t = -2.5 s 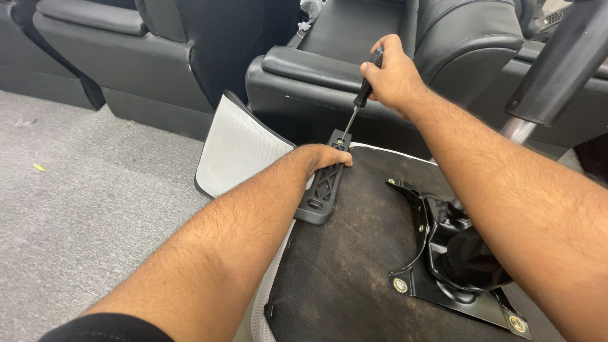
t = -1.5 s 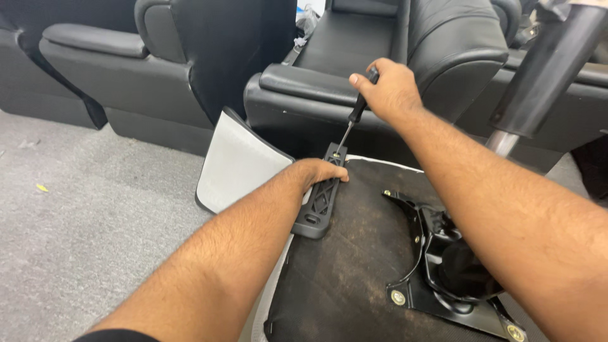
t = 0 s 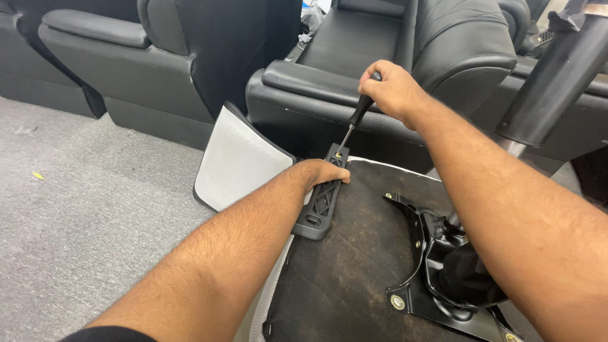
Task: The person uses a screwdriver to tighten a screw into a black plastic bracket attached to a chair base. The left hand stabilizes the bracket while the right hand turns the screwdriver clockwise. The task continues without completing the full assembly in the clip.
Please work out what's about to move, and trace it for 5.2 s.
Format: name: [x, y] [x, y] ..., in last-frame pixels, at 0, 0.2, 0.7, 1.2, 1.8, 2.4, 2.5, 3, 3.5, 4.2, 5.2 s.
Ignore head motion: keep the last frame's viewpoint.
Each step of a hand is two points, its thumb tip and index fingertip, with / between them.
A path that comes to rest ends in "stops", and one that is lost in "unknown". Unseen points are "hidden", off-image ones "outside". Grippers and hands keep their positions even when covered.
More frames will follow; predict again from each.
black-handled screwdriver: [359, 112] [358, 112] [357, 109] [353, 112] [351, 112] [368, 110] [374, 109] [365, 111] [365, 111] [362, 110] [355, 109]
right hand: [361, 86]/[361, 86] [355, 75]/[383, 81] [356, 87]/[373, 76] [352, 101]/[358, 78] [357, 112]/[350, 101] [367, 89]/[383, 79] [368, 84]/[384, 78] [366, 72]/[380, 68] [367, 90]/[378, 67] [366, 89]/[375, 66] [353, 73]/[366, 65]

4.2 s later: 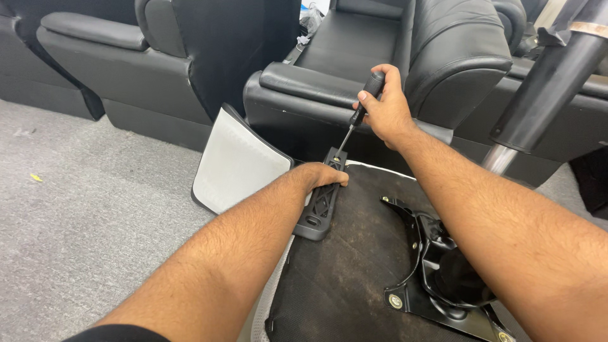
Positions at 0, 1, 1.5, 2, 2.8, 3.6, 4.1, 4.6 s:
right hand: [362, 94]/[371, 72] [349, 78]/[362, 71] [356, 82]/[369, 56] [350, 79]/[353, 66] [357, 100]/[376, 105] [354, 99]/[372, 87] [354, 95]/[376, 92] [351, 85]/[378, 90]

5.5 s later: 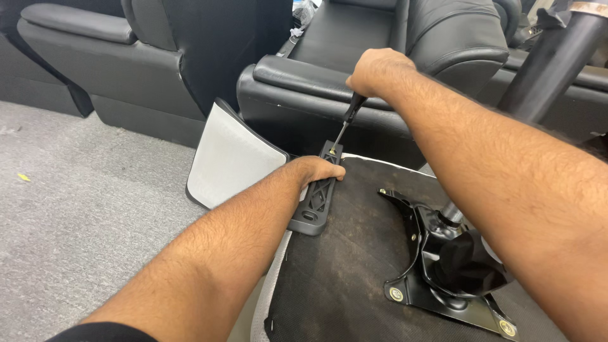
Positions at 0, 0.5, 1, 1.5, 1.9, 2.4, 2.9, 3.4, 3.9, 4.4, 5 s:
right hand: [353, 81]/[370, 85] [360, 77]/[376, 86] [349, 81]/[370, 81] [339, 99]/[341, 82] [349, 78]/[371, 80] [343, 94]/[356, 82] [346, 84]/[362, 70] [341, 85]/[361, 70] [352, 77]/[371, 62] [350, 84]/[369, 69] [348, 82]/[361, 75]

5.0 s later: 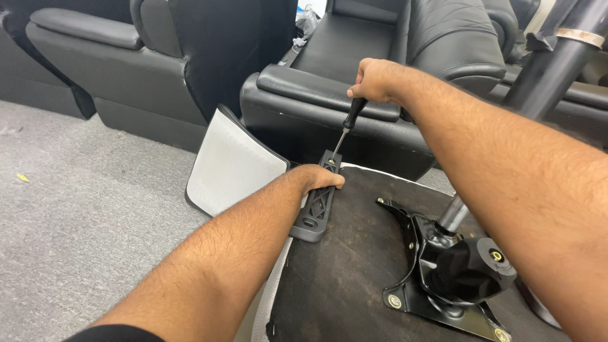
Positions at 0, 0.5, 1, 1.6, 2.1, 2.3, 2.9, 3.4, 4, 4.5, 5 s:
right hand: [350, 94]/[362, 88] [357, 86]/[375, 74] [353, 107]/[353, 102] [359, 101]/[364, 95] [361, 99]/[368, 95] [362, 96]/[370, 92] [361, 98]/[369, 96] [359, 107]/[367, 103] [341, 91]/[367, 81] [354, 87]/[370, 72] [352, 87]/[371, 76]

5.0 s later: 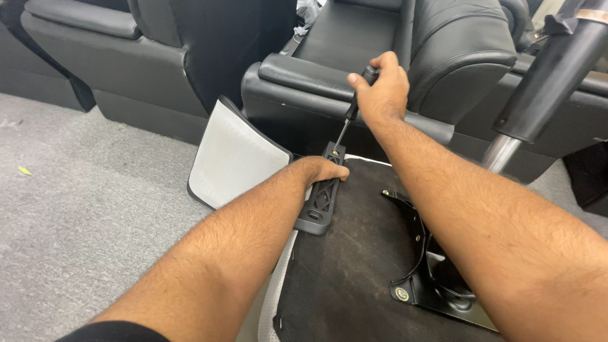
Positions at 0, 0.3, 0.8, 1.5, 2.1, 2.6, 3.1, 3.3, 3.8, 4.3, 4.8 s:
right hand: [354, 78]/[374, 65] [360, 74]/[375, 62] [357, 77]/[375, 66] [360, 79]/[369, 61] [358, 82]/[366, 59] [362, 83]/[379, 52] [361, 76]/[376, 60] [366, 73]/[376, 53] [355, 67]/[366, 61] [358, 71]/[373, 63] [362, 71]/[370, 61]

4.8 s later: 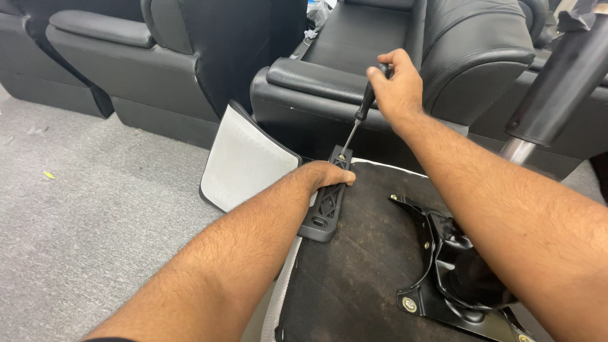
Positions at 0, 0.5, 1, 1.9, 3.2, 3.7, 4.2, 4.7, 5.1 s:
right hand: [372, 72]/[380, 63] [383, 70]/[396, 49] [370, 68]/[370, 53] [364, 85]/[371, 66] [356, 86]/[383, 66] [359, 86]/[378, 63] [364, 83]/[388, 69] stops

